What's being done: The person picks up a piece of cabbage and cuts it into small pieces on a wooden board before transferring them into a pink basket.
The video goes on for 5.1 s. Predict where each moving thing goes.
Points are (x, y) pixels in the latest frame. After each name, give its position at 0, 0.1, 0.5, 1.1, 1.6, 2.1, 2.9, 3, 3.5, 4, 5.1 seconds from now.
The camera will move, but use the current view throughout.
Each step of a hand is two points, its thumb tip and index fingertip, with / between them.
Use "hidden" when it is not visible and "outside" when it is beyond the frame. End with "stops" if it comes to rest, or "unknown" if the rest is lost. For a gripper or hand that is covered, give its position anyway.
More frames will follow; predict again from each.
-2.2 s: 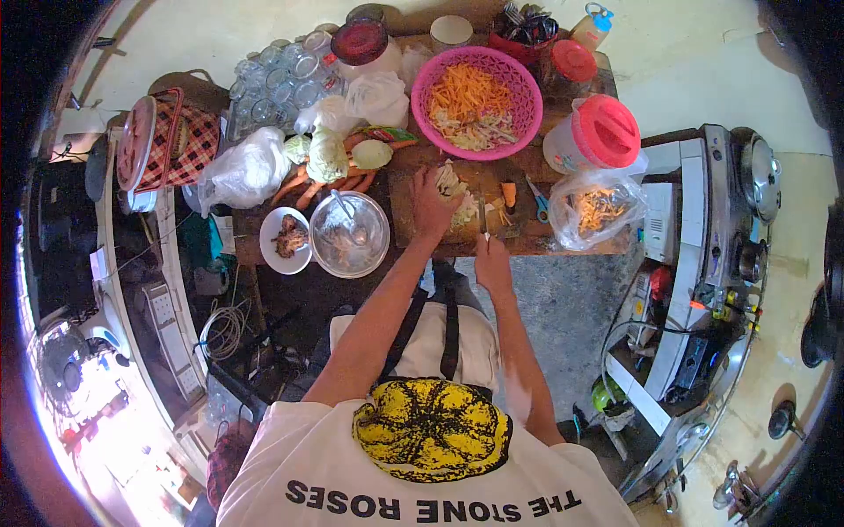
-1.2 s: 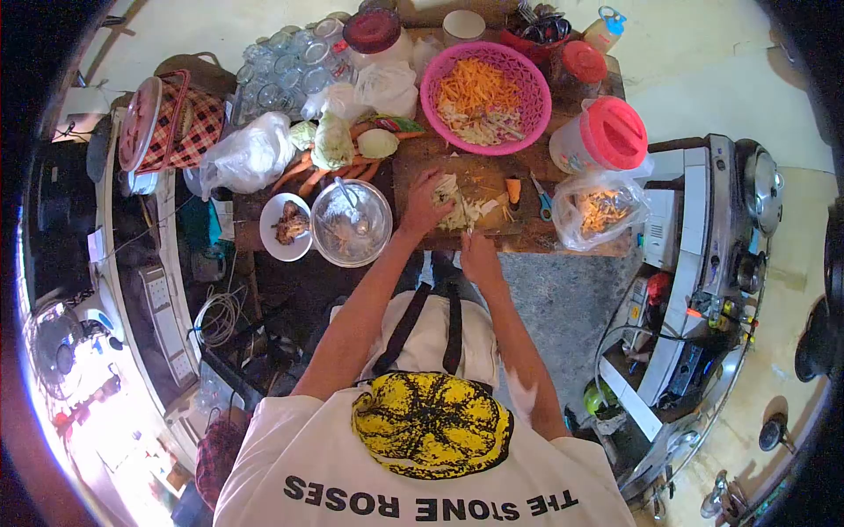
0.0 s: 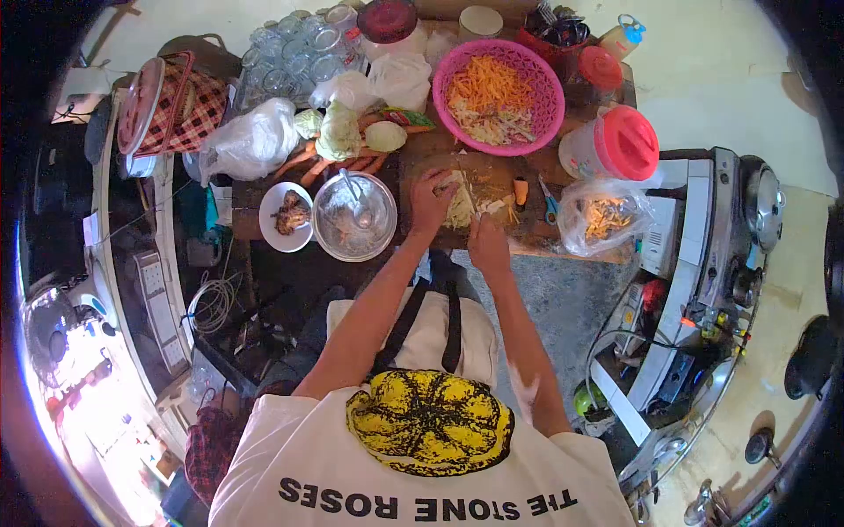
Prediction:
right hand: (472, 220)/(480, 226) (471, 218)/(479, 226) (466, 214)/(472, 224) (472, 218)/(478, 227) (461, 214)/(470, 226) (472, 214)/(478, 222) (467, 209)/(474, 220) (470, 212)/(478, 220) (464, 206)/(470, 220) (467, 214)/(476, 221) (460, 206)/(470, 219)

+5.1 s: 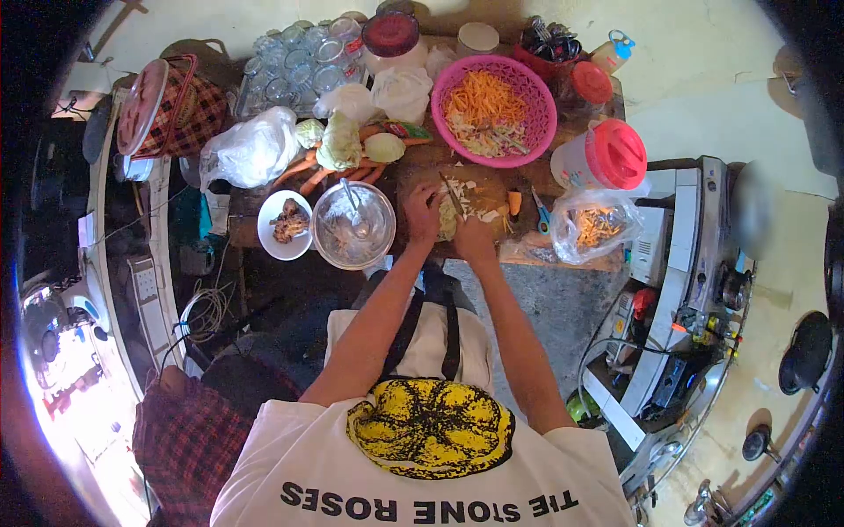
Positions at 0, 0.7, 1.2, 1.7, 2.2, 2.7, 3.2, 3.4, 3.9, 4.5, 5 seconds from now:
kitchen knife: (455, 202) (457, 206) (454, 200) (451, 199) (458, 203) (452, 205) (456, 205) (454, 206) (485, 215) (464, 232) (507, 223)
chopped cabbage: (448, 212) (449, 214) (448, 213) (447, 213) (449, 212) (448, 213) (451, 212) (450, 214) (457, 210) (457, 210) (468, 215)
left hand: (441, 195)/(435, 186) (443, 195)/(438, 187) (441, 196)/(434, 190) (439, 194)/(435, 187) (439, 195)/(436, 188) (438, 195)/(435, 189) (438, 195)/(434, 189) (439, 197)/(436, 190) (437, 194)/(436, 185) (429, 197)/(438, 177) (455, 235)/(466, 193)
right hand: (456, 216)/(466, 229) (463, 223)/(470, 234) (463, 218)/(472, 229) (458, 217)/(466, 224) (462, 220)/(472, 230) (458, 223)/(467, 234) (463, 222)/(471, 234) (459, 226)/(468, 235) (486, 218)/(497, 223) (479, 246)/(487, 248) (513, 240)/(517, 249)

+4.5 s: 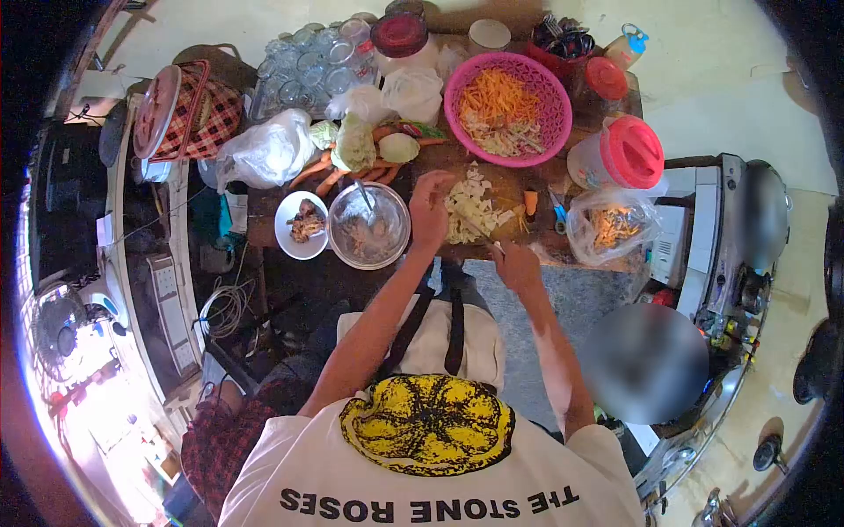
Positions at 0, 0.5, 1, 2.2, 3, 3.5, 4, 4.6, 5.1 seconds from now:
kitchen knife: (479, 232) (522, 223) (521, 221) (476, 220) (535, 142) (542, 172) (526, 224) (525, 238) (499, 235)
chopped cabbage: (471, 211) (483, 215) (482, 208) (476, 200) (527, 126) (506, 132) stops
left hand: (442, 197)/(450, 177) (470, 235)/(480, 193) (464, 203)/(464, 177) (467, 192)/(462, 171) (528, 115)/(521, 99) (490, 170)/(494, 161) (479, 189)/(481, 164) (461, 213)/(464, 192) (455, 229)/(451, 193)
right hand: (494, 247)/(502, 248) (528, 241)/(533, 249) (523, 239)/(527, 245) (476, 235)/(478, 237) (535, 153)/(537, 161) (550, 191)/(548, 196) (530, 243)/(530, 249) (530, 262)/(532, 263) (507, 260)/(512, 259)

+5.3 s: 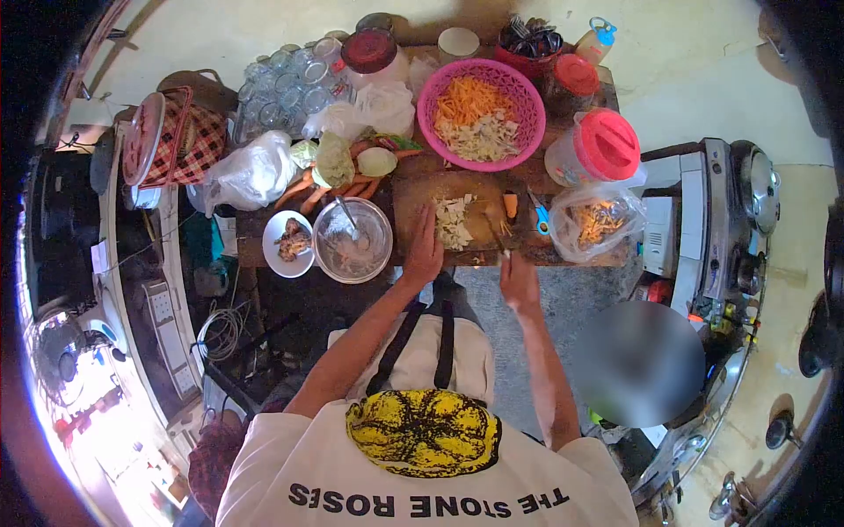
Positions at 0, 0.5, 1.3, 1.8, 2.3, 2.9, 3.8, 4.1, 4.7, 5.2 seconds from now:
kitchen knife: (496, 235) (487, 222) (476, 233) (457, 236) (495, 176) (515, 194) (489, 211) (469, 212) (475, 233) hidden
left hand: (435, 239)/(432, 206) (443, 230)/(445, 218) (451, 220)/(442, 194) (457, 215)/(453, 190) (492, 145)/(490, 117) (454, 184)/(456, 187) (440, 236)/(436, 230) (433, 209)/(433, 199) (441, 222)/(428, 194) (465, 222)/(450, 193)
right hand: (506, 258)/(511, 260) (496, 247)/(502, 250) (482, 256)/(487, 257) (455, 257)/(456, 259) (487, 200)/(493, 198) (516, 216)/(520, 218) (503, 234)/(510, 231) (480, 223)/(485, 218) (485, 254)/(492, 249) (450, 259)/(451, 253)

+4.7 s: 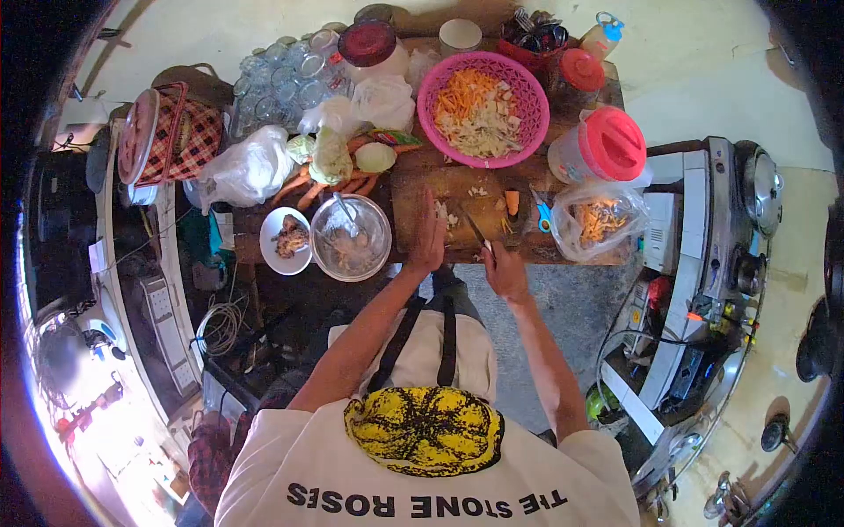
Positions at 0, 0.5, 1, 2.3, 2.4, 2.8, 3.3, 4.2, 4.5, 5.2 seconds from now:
kitchen knife: (476, 231) hidden hidden (509, 153) (499, 152) (511, 173) (496, 203) (476, 217) (474, 226) (471, 236)
pale green cabbage wedge: (374, 157) (374, 157) (374, 157) (379, 157) (380, 156) (383, 154) (425, 185) (444, 207) (446, 213) (444, 218)
left hand: (441, 220)/(428, 191) (465, 220)/(451, 189) (496, 205)/(479, 164) (384, 173)/(375, 146) (379, 173)/(373, 143) (388, 165)/(376, 145) (418, 183)/(424, 183) (447, 220)/(434, 195) (438, 222)/(438, 203) (445, 214)/(443, 204)
right hand: (486, 252)/(492, 247) (450, 257)/(451, 250) (473, 235)/(467, 240) (514, 177)/(513, 189) (505, 182)/(504, 196) (511, 196)/(506, 212) (498, 225)/(492, 240) (479, 237)/(478, 249) (477, 241)/(481, 245) (473, 253)/(480, 256)

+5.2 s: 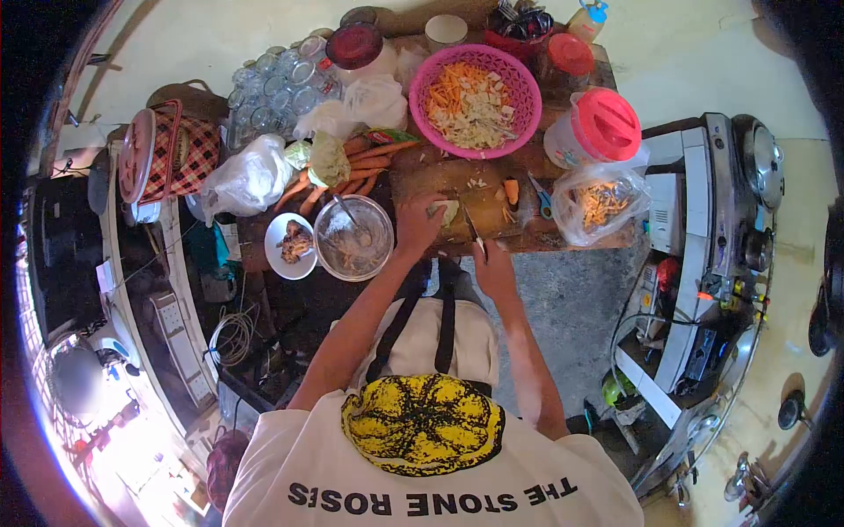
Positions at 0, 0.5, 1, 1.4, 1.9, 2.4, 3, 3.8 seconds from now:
right hand: (476, 244)/(483, 247) (460, 251)/(470, 257) (459, 248)/(468, 257) (459, 239)/(470, 243) (459, 242)/(469, 249) (462, 239)/(472, 247) (463, 247)/(472, 255) (458, 242)/(468, 248)

